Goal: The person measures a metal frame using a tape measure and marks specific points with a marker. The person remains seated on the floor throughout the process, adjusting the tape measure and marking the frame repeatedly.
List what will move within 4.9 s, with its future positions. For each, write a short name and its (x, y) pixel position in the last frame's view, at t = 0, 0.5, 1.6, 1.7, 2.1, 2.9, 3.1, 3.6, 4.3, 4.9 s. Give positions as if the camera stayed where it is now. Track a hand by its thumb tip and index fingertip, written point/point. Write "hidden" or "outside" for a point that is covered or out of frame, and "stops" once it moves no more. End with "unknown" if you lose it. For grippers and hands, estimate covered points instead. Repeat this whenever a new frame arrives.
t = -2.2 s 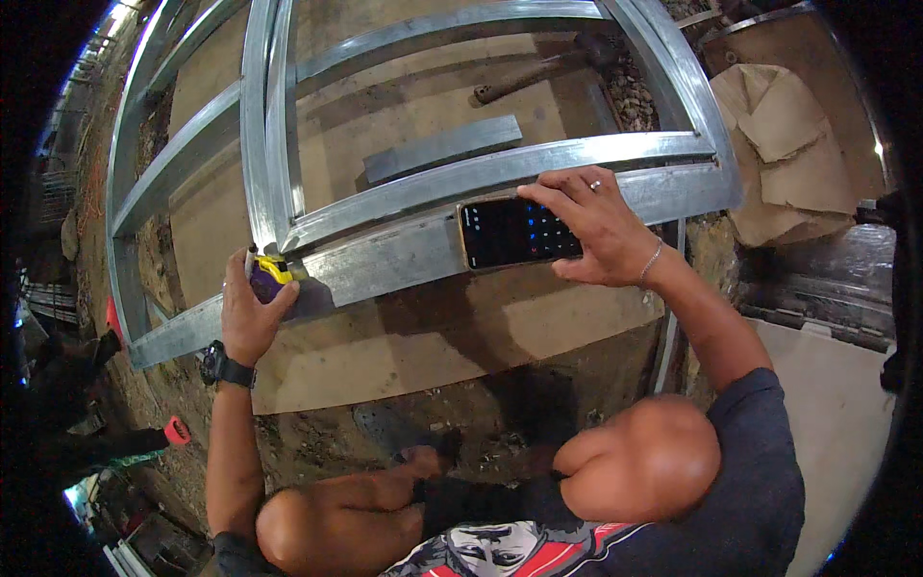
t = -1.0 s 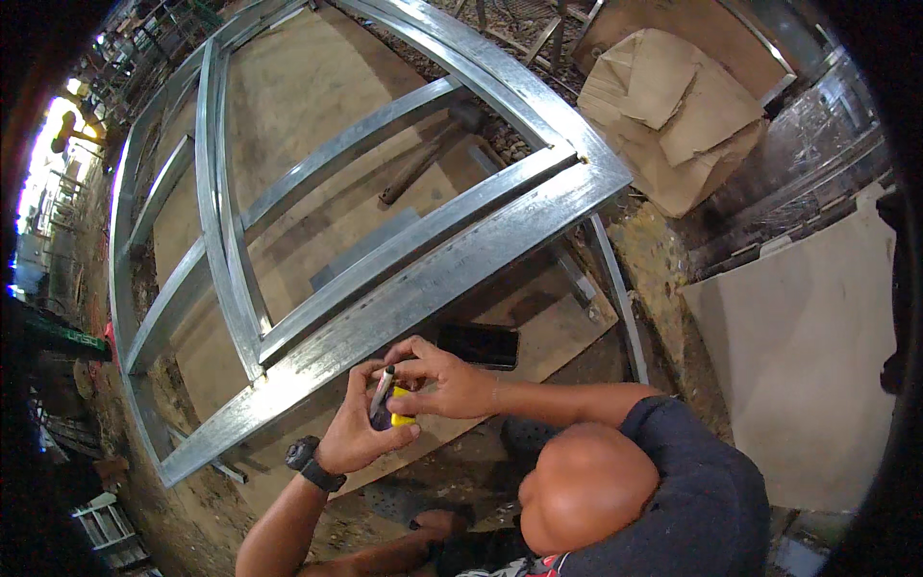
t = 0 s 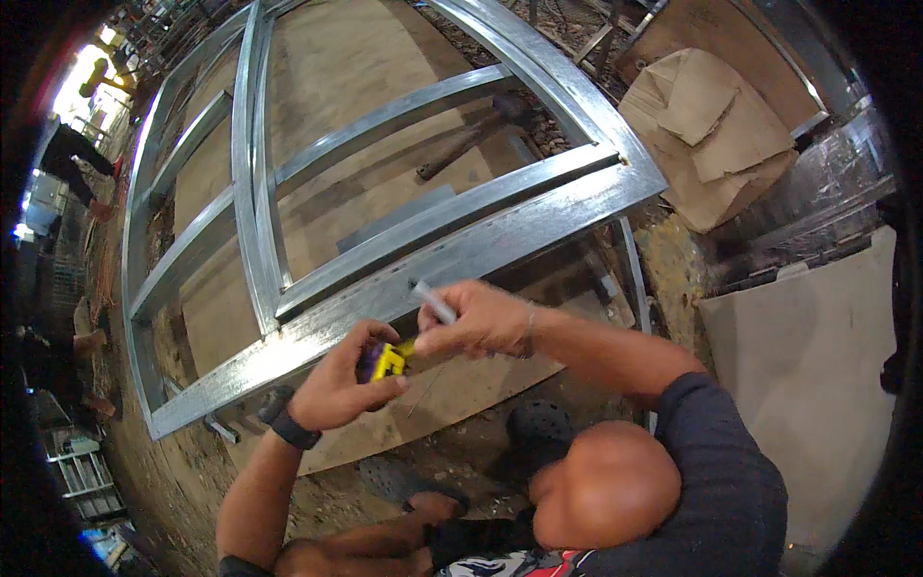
purple and yellow tape measure: (381, 362) (260, 322) (257, 316) (265, 310) (267, 310) (272, 309) (274, 309) (274, 308) (275, 307) (281, 299)
white marker with black cap: (434, 303) (594, 124) (592, 130) (604, 128) (601, 126) (604, 126) (603, 127) (602, 127) (602, 126) (610, 123)
left hand: (400, 382)/(389, 341) (271, 317)/(266, 317) (269, 298)/(263, 298) (272, 295)/(266, 297) (300, 295)/(283, 271) (402, 287)/(367, 246) (398, 288)/(364, 243) (388, 291)/(348, 251) (359, 302)/(321, 267) (344, 303)/(308, 272)
right hand: (420, 337)/(434, 331) (576, 138)/(585, 132) (588, 143)/(589, 133) (594, 142)/(594, 129) (595, 140)/(595, 131) stops

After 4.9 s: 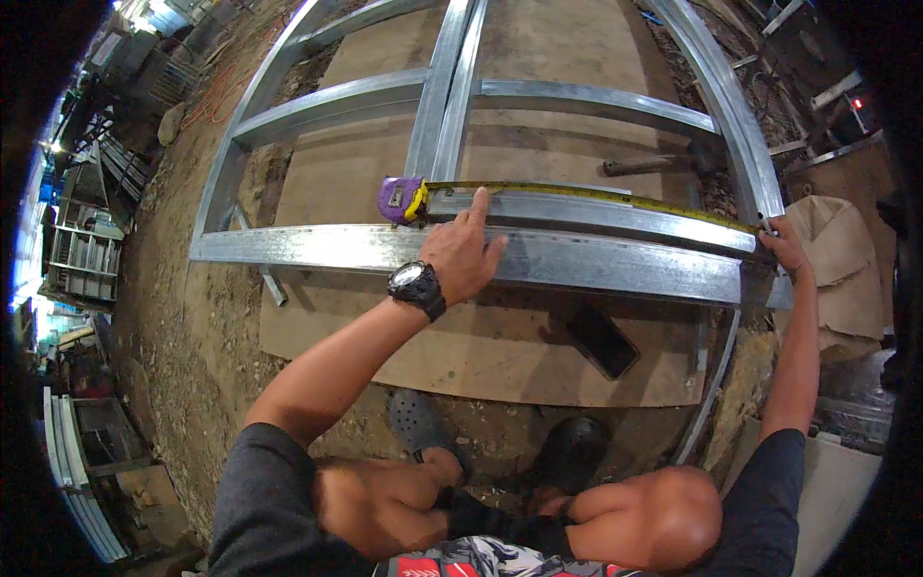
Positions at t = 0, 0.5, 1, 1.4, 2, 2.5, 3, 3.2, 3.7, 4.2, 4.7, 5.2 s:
white marker with black cap: (769, 226) (767, 227) (761, 225) (764, 227) (761, 226) (764, 229) (600, 273) (584, 262) (620, 261) (716, 263) (709, 259) (688, 259)
left hand: (498, 240)/(477, 191) (476, 236)/(453, 193) (466, 233)/(446, 192) (466, 233)/(448, 190) (538, 196)/(536, 179) (543, 196)/(537, 192) (537, 198)/(530, 194) (538, 198)/(530, 194) (532, 195)/(524, 194) (523, 190)/(513, 189) (526, 191)/(517, 189) (529, 193)/(521, 191)
right hand: (757, 233)/(756, 227) (757, 234)/(757, 227) (753, 234)/(753, 225) (753, 234)/(752, 228) (752, 234)/(752, 224) (760, 231)/(758, 217) (601, 275)/(610, 223) (588, 267)/(601, 212) (620, 261)/(629, 221) (716, 271)/(732, 238) (709, 269)/(721, 231) (690, 267)/(697, 228)

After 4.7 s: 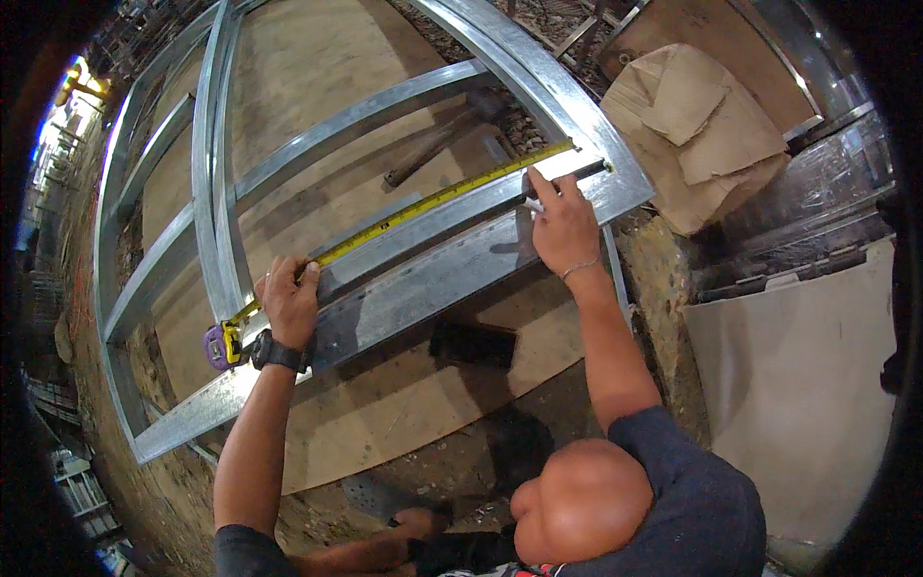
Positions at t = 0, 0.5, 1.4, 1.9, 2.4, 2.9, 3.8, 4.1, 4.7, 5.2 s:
white marker with black cap: (532, 205) (506, 222) (463, 244) (420, 270) (414, 273) (412, 277) (362, 321) (361, 315) stops
left hand: (314, 265)/(309, 266) (316, 266)/(312, 267) (320, 263)/(314, 265) (322, 263)/(318, 262) stops
right hand: (539, 214)/(529, 170) (514, 228)/(498, 186) (480, 248)/(451, 210) (437, 267)/(408, 229) (434, 268)/(400, 235) (427, 272)/(398, 236) (373, 305)/(379, 294) (374, 300)/(368, 274) (376, 298)/(371, 275) (376, 297)/(360, 266)

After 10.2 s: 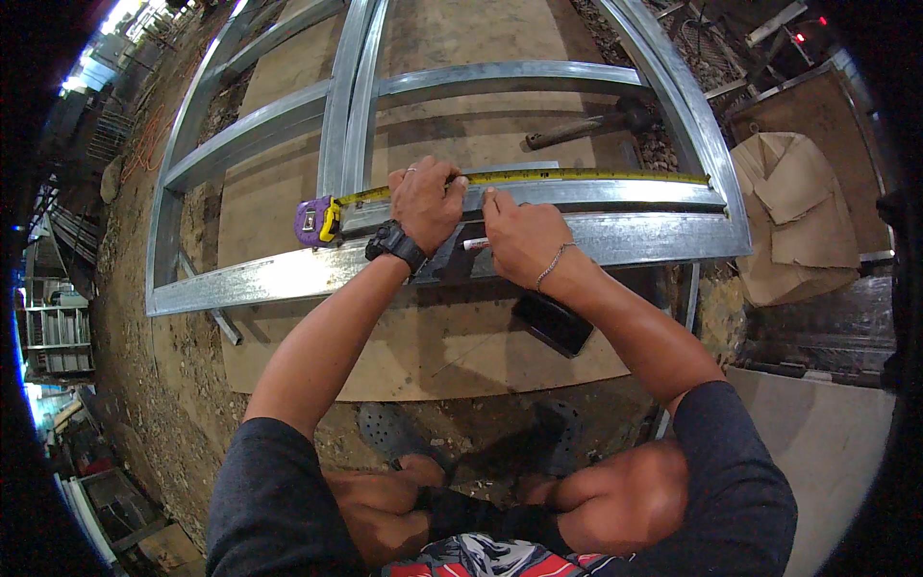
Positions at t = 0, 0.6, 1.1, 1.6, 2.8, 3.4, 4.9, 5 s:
white marker with black cap: (475, 244) (474, 239) (473, 239) (473, 240) (624, 204) (658, 201) (625, 209) (626, 210)
right hand: (497, 237)/(497, 204) (501, 235)/(492, 189) (494, 235)/(497, 203) (492, 233)/(498, 212) (631, 212)/(636, 188) (663, 209)/(672, 199) (631, 216)/(634, 191) (630, 216)/(633, 190)

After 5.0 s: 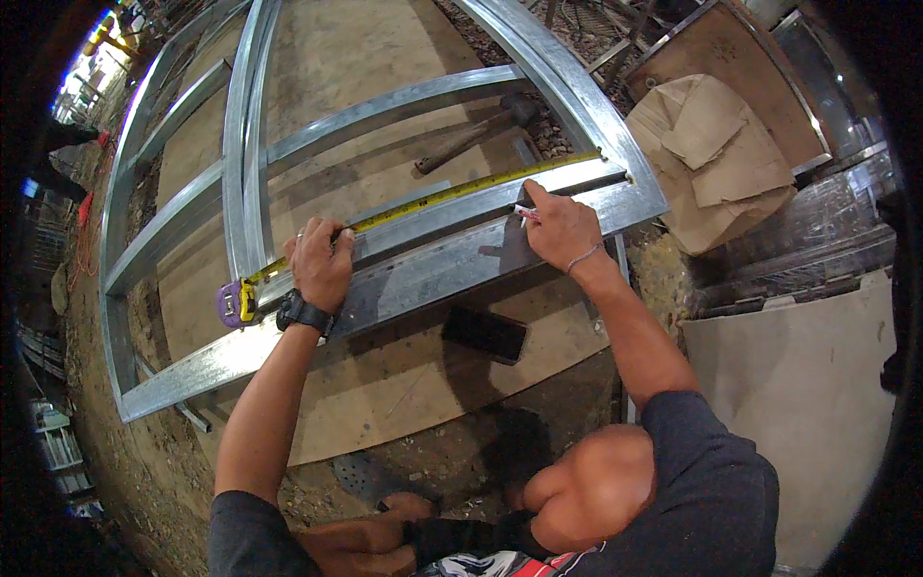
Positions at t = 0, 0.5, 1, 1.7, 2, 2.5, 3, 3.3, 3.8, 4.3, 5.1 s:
white marker with black cap: (525, 212) (523, 211) (482, 235) (485, 233) (485, 233) (485, 234) (481, 232) (451, 239) (443, 250) (429, 257) (401, 277)
right hand: (530, 217)/(528, 191) (530, 218)/(529, 191) (489, 237)/(484, 197) (491, 236)/(487, 204) (494, 238)/(484, 197) (493, 237)/(488, 201) (489, 234)/(489, 208) (457, 244)/(454, 209) (454, 253)/(438, 210) (438, 260)/(420, 212) (412, 276)/(391, 230)

